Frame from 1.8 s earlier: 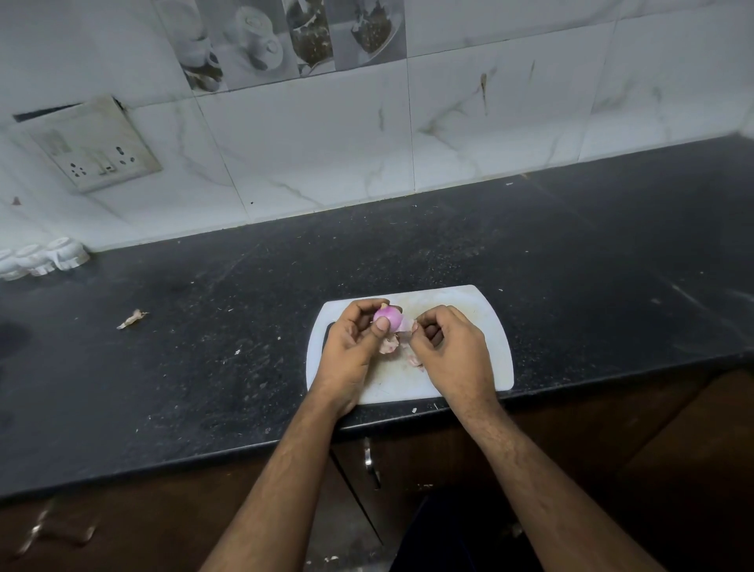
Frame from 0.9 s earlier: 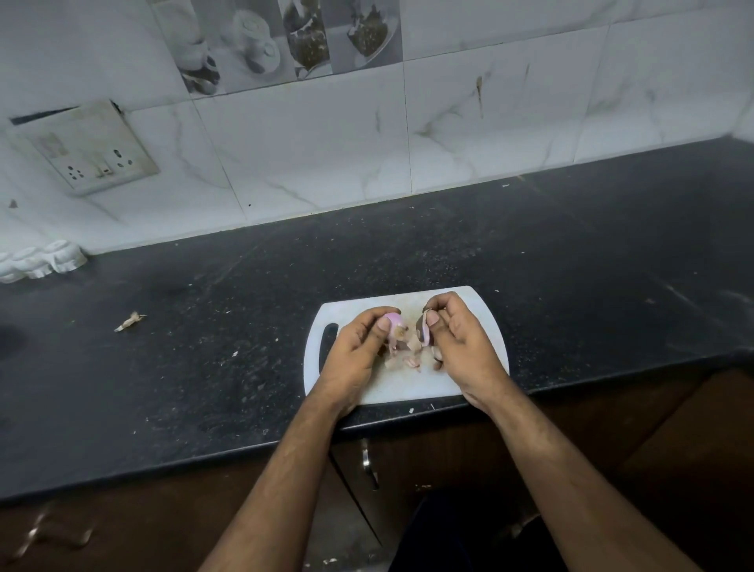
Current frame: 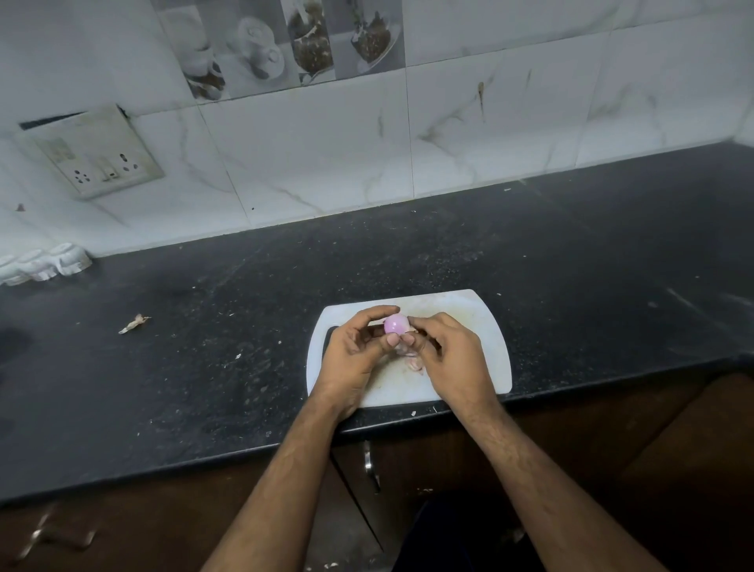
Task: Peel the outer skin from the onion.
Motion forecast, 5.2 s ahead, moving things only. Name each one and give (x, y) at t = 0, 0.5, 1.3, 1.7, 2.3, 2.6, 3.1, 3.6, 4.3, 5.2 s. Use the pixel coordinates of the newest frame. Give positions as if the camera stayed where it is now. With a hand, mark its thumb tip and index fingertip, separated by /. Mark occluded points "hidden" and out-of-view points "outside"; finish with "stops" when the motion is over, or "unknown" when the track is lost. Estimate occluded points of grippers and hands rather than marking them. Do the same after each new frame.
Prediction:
left hand: (398, 338)/(395, 313) (399, 335)/(397, 315) (404, 330)/(400, 315) (392, 328)/(399, 315) (380, 313)/(397, 320) (384, 307)/(397, 330) (398, 325)/(398, 318) (389, 309)/(399, 335) (396, 320)/(408, 344) (399, 328)/(409, 324)
right hand: (407, 333)/(408, 322) (410, 328)/(414, 345) (400, 325)/(407, 312) (389, 336)/(413, 344) (420, 329)/(419, 349) (401, 327)/(405, 322) (411, 331)/(412, 344) (399, 339)/(397, 320) (408, 332)/(406, 338) (412, 324)/(420, 344)

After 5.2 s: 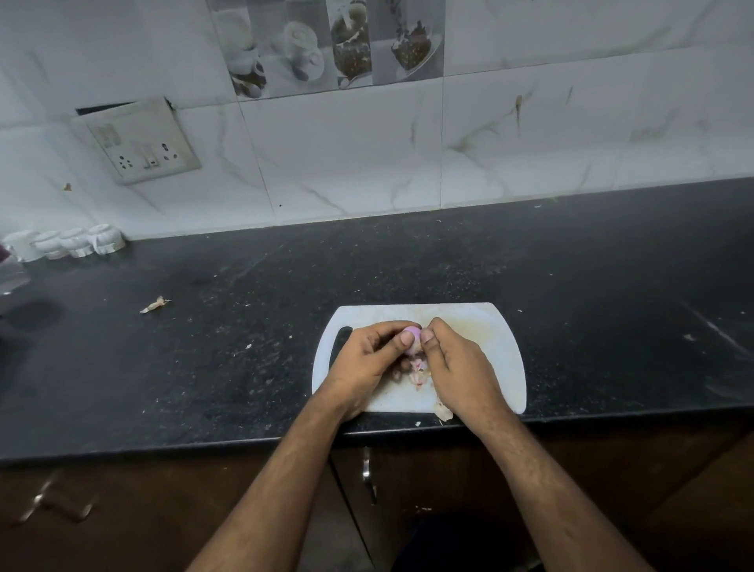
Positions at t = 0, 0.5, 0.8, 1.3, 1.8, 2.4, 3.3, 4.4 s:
small red onion: (412, 340) (401, 329) (407, 330) (399, 327) (408, 335) (412, 338) (416, 343) (398, 334)
left hand: (412, 333)/(422, 331) (396, 317)/(408, 329) (412, 330)/(412, 328) (411, 338)/(403, 314) (418, 347)/(413, 317) (405, 332)/(417, 320) (410, 334)/(427, 330) (407, 347)/(401, 328)
right hand: (425, 331)/(432, 353) (432, 334)/(429, 334) (416, 327)/(424, 352) (424, 337)/(434, 359) (421, 331)/(419, 340) (425, 331)/(426, 330) (430, 331)/(427, 343) (433, 328)/(427, 343)

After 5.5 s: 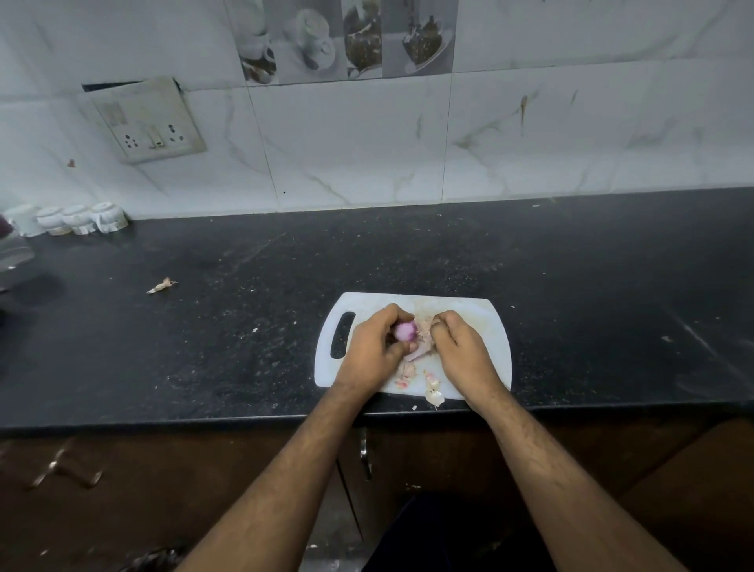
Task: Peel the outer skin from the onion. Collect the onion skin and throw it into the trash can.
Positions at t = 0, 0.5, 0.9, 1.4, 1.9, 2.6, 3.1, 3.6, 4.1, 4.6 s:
small red onion: (405, 331) (413, 326) (437, 308) (444, 304) (436, 307) stops
onion skin pieces: (415, 359) (415, 359) (415, 359) (415, 359) (415, 359) (415, 359) (415, 359) (398, 332) (410, 328) (422, 333)
left hand: (412, 342)/(409, 322) (409, 344)/(400, 306) (410, 330)/(412, 307) (398, 325)/(399, 301) (381, 301)/(391, 299) (389, 305)/(404, 318) (380, 301)/(401, 315) (359, 296)/(393, 312) (386, 296)/(393, 294) (401, 276)/(426, 298)
right hand: (439, 323)/(430, 334) (414, 323)/(415, 313) (437, 305)/(441, 300) (437, 303)/(454, 291) (409, 363)/(429, 335) (415, 399)/(402, 390) (415, 340)/(413, 333) (377, 381)/(384, 375) (423, 328)/(427, 313) (451, 329)/(436, 314)

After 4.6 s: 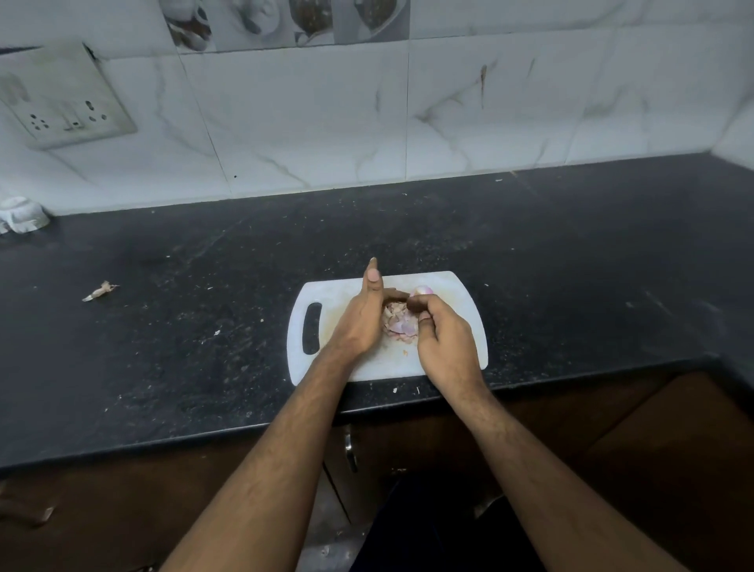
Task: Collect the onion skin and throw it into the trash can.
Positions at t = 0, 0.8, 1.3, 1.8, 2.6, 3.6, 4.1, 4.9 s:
onion skin pieces: (402, 322) (381, 334) (364, 335) (367, 344) (365, 336) (386, 331) (428, 303) (418, 308)
left hand: (375, 263)/(400, 283) (352, 278)/(362, 265) (322, 279)/(343, 268) (310, 276)/(342, 267) (310, 278)/(341, 267) (350, 282)/(374, 291) (377, 314)/(368, 310) (377, 315)/(384, 299)
right hand: (429, 314)/(413, 299) (397, 311)/(397, 294) (372, 294)/(369, 286) (395, 313)/(391, 307) (379, 319)/(382, 297) (385, 330)/(372, 334) (426, 294)/(423, 286) (414, 301)/(411, 293)

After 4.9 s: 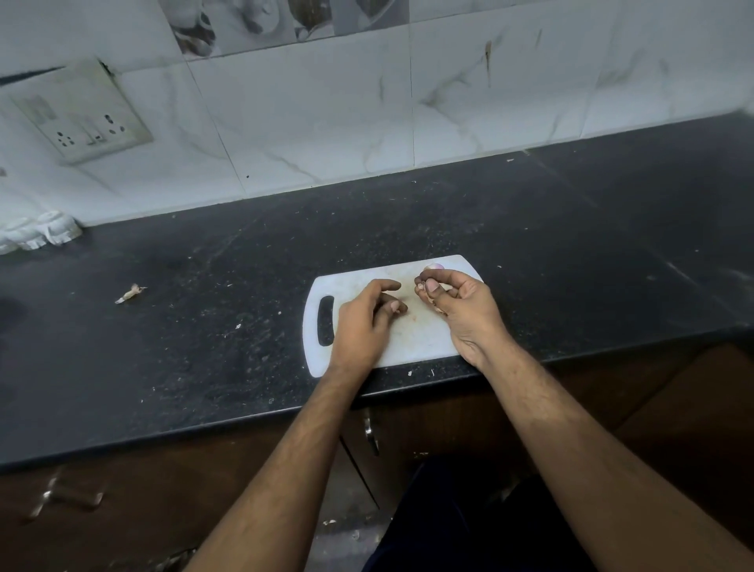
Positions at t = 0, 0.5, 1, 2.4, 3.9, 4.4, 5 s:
onion skin pieces: (429, 292) (427, 293) (427, 292) (341, 379) outside stops
left hand: (389, 301)/(396, 285) (419, 308)/(394, 313) (420, 330)/(425, 313) (263, 427)/(272, 411) outside outside outside/(115, 550)
right hand: (425, 285)/(421, 278) (424, 286)/(421, 278) (425, 284)/(423, 276) (328, 396)/(308, 396) outside outside (193, 489)/(161, 508)

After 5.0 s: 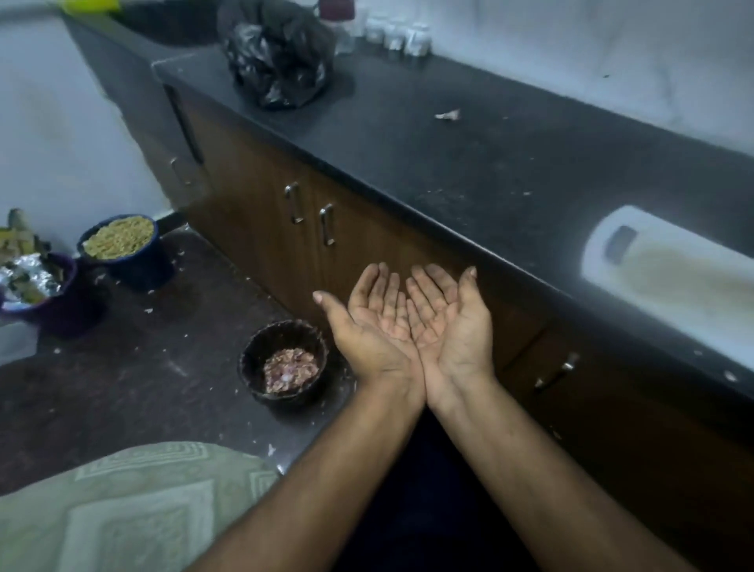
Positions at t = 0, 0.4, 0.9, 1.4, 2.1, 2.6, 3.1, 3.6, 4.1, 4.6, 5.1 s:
white cutting board: (689, 283) (689, 283) (689, 283) (689, 283) (689, 283) (689, 283) (689, 283) (689, 283) (689, 283) (689, 283) (705, 305)
left hand: (320, 285)/(384, 262) (531, 280)/(609, 275) (698, 278)/outside outside outside/(720, 223) (637, 210)/(672, 213) (598, 211)/(645, 210) (593, 210)/(635, 206) (583, 210)/(619, 207) (572, 202)/(616, 199) (605, 241)/(614, 233)
right hand: (466, 267)/(421, 265) (733, 327)/(651, 293) outside outside (732, 305)/(733, 306) (680, 267)/(651, 249) (724, 249)/(697, 233) (712, 268)/(694, 256) (723, 222)/(664, 220) (620, 274)/(629, 258) (626, 246)/(630, 254)

